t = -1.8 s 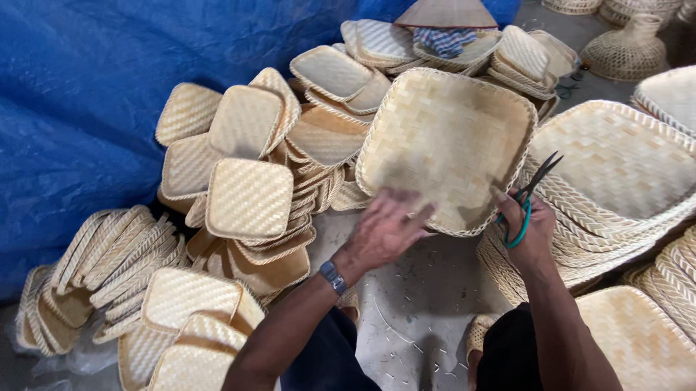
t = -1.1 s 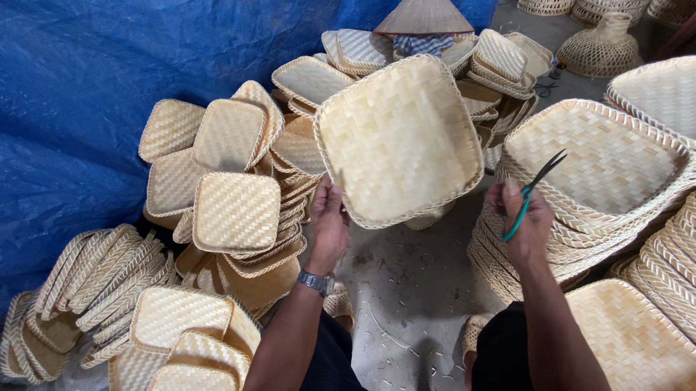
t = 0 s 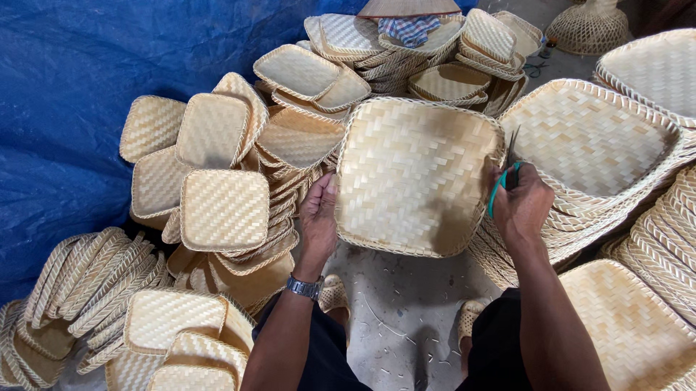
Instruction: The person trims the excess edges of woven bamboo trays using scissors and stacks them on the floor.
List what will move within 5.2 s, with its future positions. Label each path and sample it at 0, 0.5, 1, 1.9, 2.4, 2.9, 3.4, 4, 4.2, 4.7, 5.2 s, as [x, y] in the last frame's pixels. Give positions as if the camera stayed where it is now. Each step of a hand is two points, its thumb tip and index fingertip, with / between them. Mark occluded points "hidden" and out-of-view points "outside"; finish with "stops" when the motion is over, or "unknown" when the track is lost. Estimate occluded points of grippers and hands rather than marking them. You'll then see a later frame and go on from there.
green-handled scissors: [503, 174] [527, 176] [465, 199] [496, 187] [486, 192] [455, 214] [407, 237] [399, 247] [456, 210] [493, 186] [489, 186]
square woven bamboo tray: [419, 176] [430, 144] [367, 169] [357, 177] [373, 177] [368, 188] [358, 191] [359, 188] [378, 172] [392, 162] [379, 156]
left hand: [332, 186]/[339, 175] [319, 189]/[344, 177] [276, 205]/[311, 169] [254, 188]/[282, 164] [281, 183]/[279, 167] [392, 195]/[383, 162] [366, 193]/[362, 184] [356, 194]/[353, 185] [328, 191]/[328, 177] [299, 185]/[305, 167] [294, 179]/[300, 172]
right hand: [497, 168]/[509, 178] [504, 174]/[507, 180] [444, 195]/[449, 203] [479, 185]/[468, 192] [464, 197]/[461, 198] [438, 215]/[445, 216] [404, 248]/[409, 227] [396, 251]/[403, 231] [449, 200]/[455, 207] [473, 189]/[467, 187] [471, 187]/[464, 192]

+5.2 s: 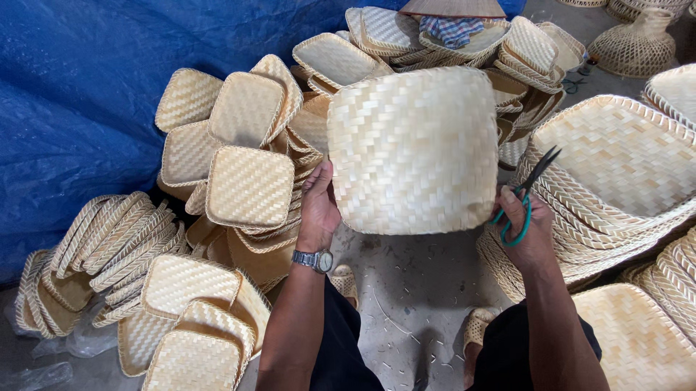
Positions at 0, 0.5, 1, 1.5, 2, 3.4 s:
green-handled scissors: [522, 193] [515, 195] [517, 196] [530, 205] [669, 282] outside
square woven bamboo tray: [413, 151] [409, 147] [403, 147] [430, 149] [598, 169] [633, 346]
left hand: [326, 164]/[332, 158] [326, 164]/[333, 153] [339, 167]/[338, 154] [425, 236]/[436, 226] [437, 243]/[450, 226] [433, 247]/[442, 225]
right hand: [503, 192]/[494, 197] [489, 199]/[487, 191] [495, 193]/[490, 194] [508, 195]/[511, 216] [664, 278]/[665, 282] outside

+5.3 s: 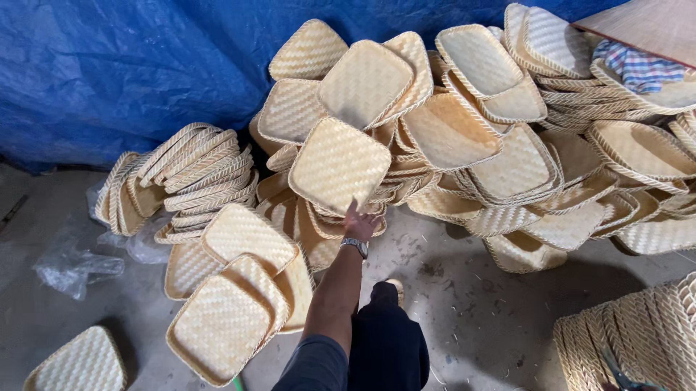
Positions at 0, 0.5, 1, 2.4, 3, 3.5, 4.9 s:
green-handled scissors: hidden hidden [620, 375] outside outside outside [602, 201]
square woven bamboo tray: [339, 166] [324, 168] [364, 179] [665, 242] [648, 240] [669, 242] [524, 86]
left hand: [352, 195]/[364, 201] [321, 204]/[325, 208] [319, 197]/[318, 190] [531, 213]/[539, 191] [519, 210]/[526, 189] [530, 216]/[531, 190] [484, 192]/[485, 169]

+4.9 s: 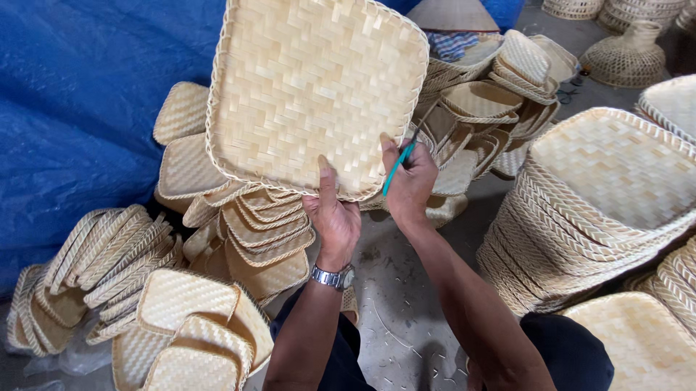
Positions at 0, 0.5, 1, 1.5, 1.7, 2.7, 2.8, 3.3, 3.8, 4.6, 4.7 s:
green-handled scissors: [407, 150] [413, 167] [410, 165] [407, 167] [406, 167] [500, 143] [508, 135] [477, 173] [512, 158] [499, 156] [504, 154]
square woven bamboo tray: [313, 89] [293, 100] [318, 98] [322, 102] [317, 103] [405, 142] [411, 137] [401, 132] [395, 138] [403, 171] [402, 173]
left hand: [325, 174]/[321, 157] [304, 170]/[302, 158] [323, 173]/[331, 163] [325, 172]/[333, 166] [323, 174]/[327, 164] [331, 167]/[330, 152] [324, 167]/[318, 152] [352, 190]/[345, 173] [336, 175]/[328, 160] [330, 171]/[337, 161] [329, 167]/[338, 161]
right hand: [386, 142]/[392, 153] [400, 180]/[431, 167] [414, 180]/[433, 169] [421, 173]/[431, 172] [429, 173]/[433, 173] [476, 140]/[481, 147] [485, 136]/[490, 148] [458, 162]/[465, 181] [496, 149]/[500, 147] [480, 152]/[492, 161] [475, 157]/[483, 162]

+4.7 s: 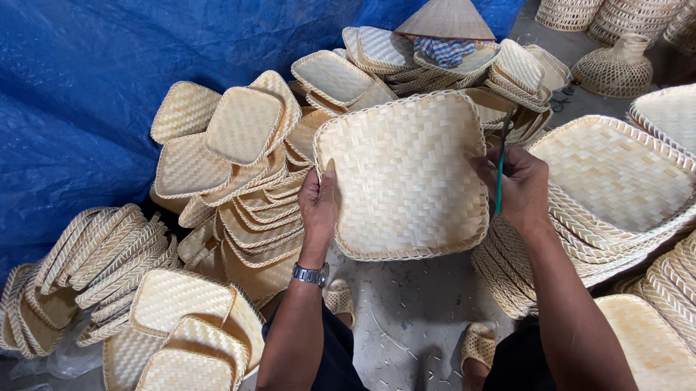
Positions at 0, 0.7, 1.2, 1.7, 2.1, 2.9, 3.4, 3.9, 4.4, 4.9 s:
green-handled scissors: [502, 157] [427, 197] [433, 196] [432, 190] [430, 189] [489, 201] [508, 193] [510, 205] [507, 201] [541, 161]
square woven bamboo tray: [402, 175] [402, 191] [408, 186] [412, 193] [409, 191] [401, 169] [403, 150] [405, 151] [408, 146] [417, 165]
left hand: [330, 167]/[339, 162] [408, 210]/[394, 172] [403, 209]/[389, 168] [405, 212]/[395, 171] [404, 212]/[391, 171] [331, 181]/[320, 150] [332, 174]/[318, 148] [333, 175]/[327, 156] stops
right hand: [474, 160]/[481, 166] [414, 202]/[418, 186] [437, 203]/[451, 194] [436, 200]/[450, 200] [435, 197]/[449, 199] [470, 201]/[467, 208] [487, 188]/[479, 192] [478, 208]/[479, 196] [473, 206]/[481, 189] [515, 163]/[515, 151]

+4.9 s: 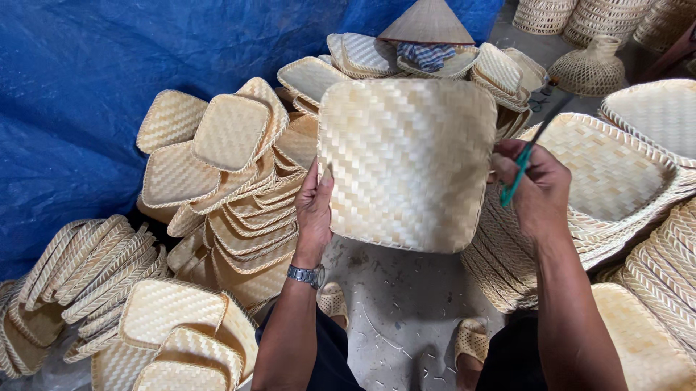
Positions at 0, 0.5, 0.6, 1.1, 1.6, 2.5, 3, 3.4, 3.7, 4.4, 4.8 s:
green-handled scissors: [524, 157] [535, 165] [535, 172] [539, 178] [509, 164] [515, 168] [515, 182] [529, 180] [562, 193] [536, 221] [605, 244]
square woven bamboo tray: [406, 164] [428, 155] [428, 157] [400, 172] [413, 191] [414, 194] [405, 185] [428, 169] [459, 165] [461, 160] [538, 164]
left hand: [328, 177]/[321, 156] [329, 187]/[329, 168] [331, 185]/[330, 170] [309, 174]/[316, 158] [325, 178]/[333, 162] [342, 186]/[345, 164] [408, 230]/[421, 222] [438, 271]/[456, 235] [373, 194]/[335, 167] [368, 187]/[377, 176] [421, 208]/[429, 187]
right hand: [500, 160]/[500, 148] [505, 156]/[509, 156] [508, 161]/[512, 160] [515, 173]/[515, 172] [486, 167]/[490, 160] [498, 172]/[499, 153] [501, 170]/[489, 177] [508, 176]/[504, 180] [538, 184]/[535, 191] [524, 218]/[531, 227] [599, 240]/[601, 244]

